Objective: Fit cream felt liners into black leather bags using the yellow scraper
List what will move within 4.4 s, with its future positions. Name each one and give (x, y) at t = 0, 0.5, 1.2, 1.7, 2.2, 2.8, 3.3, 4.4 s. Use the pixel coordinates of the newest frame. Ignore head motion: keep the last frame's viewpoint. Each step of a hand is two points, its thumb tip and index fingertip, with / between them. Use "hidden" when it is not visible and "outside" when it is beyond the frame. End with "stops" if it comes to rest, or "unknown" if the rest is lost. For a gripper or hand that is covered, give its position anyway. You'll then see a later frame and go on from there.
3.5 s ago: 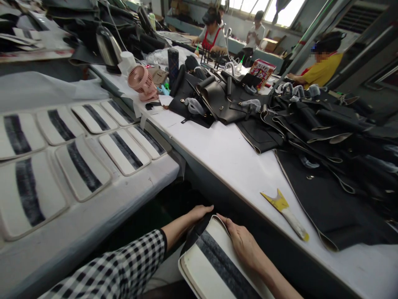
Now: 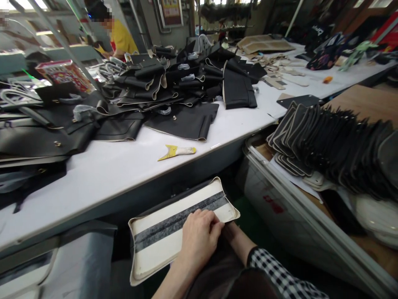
left hand: (221, 223)/(218, 230) (220, 221)/(217, 228) (220, 223)/(218, 229) (206, 241)/(205, 233) (192, 238)/(193, 244) (169, 259)/(171, 264) (160, 264)/(160, 269) (149, 266)/(144, 247)

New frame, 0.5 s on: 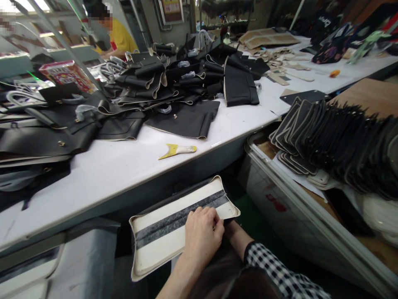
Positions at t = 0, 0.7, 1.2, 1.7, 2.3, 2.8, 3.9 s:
left hand: (219, 220)/(217, 227) (219, 222)/(218, 227) (205, 240)/(204, 232) (191, 236)/(193, 243) (168, 257)/(170, 262) (159, 262)/(159, 267) (149, 263)/(143, 245)

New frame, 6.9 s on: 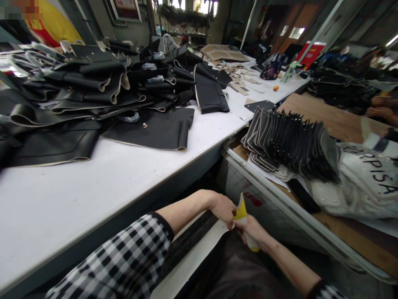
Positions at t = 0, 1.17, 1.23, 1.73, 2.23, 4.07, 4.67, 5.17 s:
black leather bag with striped cream felt liner: (190, 249) (194, 244) (194, 243) (193, 242) (187, 241) (189, 235) (184, 243) (187, 243)
yellow scraper with wrapped handle: (244, 223) (248, 241) (247, 241) (239, 244) (222, 239) (193, 185) (212, 189) (230, 192)
left hand: (232, 231)/(236, 221) (225, 221)/(236, 216) (225, 221)/(237, 216) (224, 219)/(238, 215) (232, 218)/(229, 218) (201, 194)/(206, 192) (203, 195)/(202, 207) (205, 198)/(197, 188)
right hand: (238, 222)/(242, 232) (235, 225)/(242, 250) (234, 225)/(241, 250) (230, 225)/(231, 253) (221, 218)/(221, 250) (198, 195)/(195, 203) unknown

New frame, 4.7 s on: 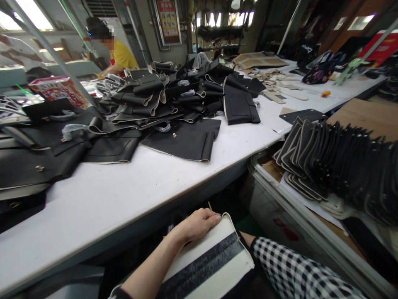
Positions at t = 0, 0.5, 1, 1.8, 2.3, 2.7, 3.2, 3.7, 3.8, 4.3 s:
black leather bag with striped cream felt liner: (198, 269) (200, 269) (201, 265) (201, 268) (196, 277) (195, 279) (194, 277) (192, 287) stops
yellow scraper with wrapped handle: (233, 213) (254, 222) (237, 205) (238, 213) (240, 227) (240, 233) (262, 241) (275, 298) outside (259, 290)
left hand: (223, 218)/(220, 231) (224, 222)/(217, 206) (226, 221)/(221, 204) (225, 218)/(219, 227) (228, 221)/(222, 233) (227, 209)/(229, 219) (229, 222)/(230, 217) (248, 241)/(243, 228) (248, 248)/(242, 234) (254, 259)/(241, 238)

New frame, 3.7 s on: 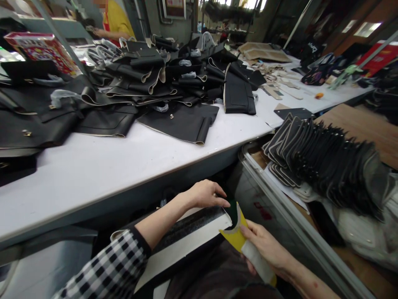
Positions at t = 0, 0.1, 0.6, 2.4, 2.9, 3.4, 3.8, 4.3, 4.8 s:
black leather bag with striped cream felt liner: (180, 237) (181, 238) (182, 239) hidden hidden (153, 243) (132, 253) (137, 251) (138, 253)
yellow scraper with wrapped handle: (245, 245) (243, 247) (234, 241) (158, 206) (125, 218) (115, 222) (117, 220) (121, 218) (131, 223)
left hand: (230, 205)/(227, 198) (229, 211)/(226, 203) (233, 220)/(225, 206) unknown
right hand: (239, 225)/(233, 231) (238, 224)/(232, 230) (229, 222)/(228, 233) (140, 204)/(156, 204) (97, 226)/(122, 218) (82, 246)/(109, 227) (87, 246)/(112, 226) (91, 245)/(116, 227) (101, 243)/(126, 228)

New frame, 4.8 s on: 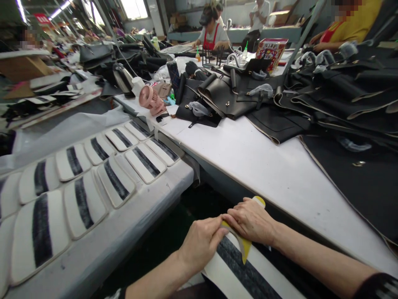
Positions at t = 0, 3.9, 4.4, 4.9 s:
black leather bag with striped cream felt liner: (243, 271) outside outside outside
left hand: (226, 226)/(228, 230) (238, 230)/(248, 232) stops

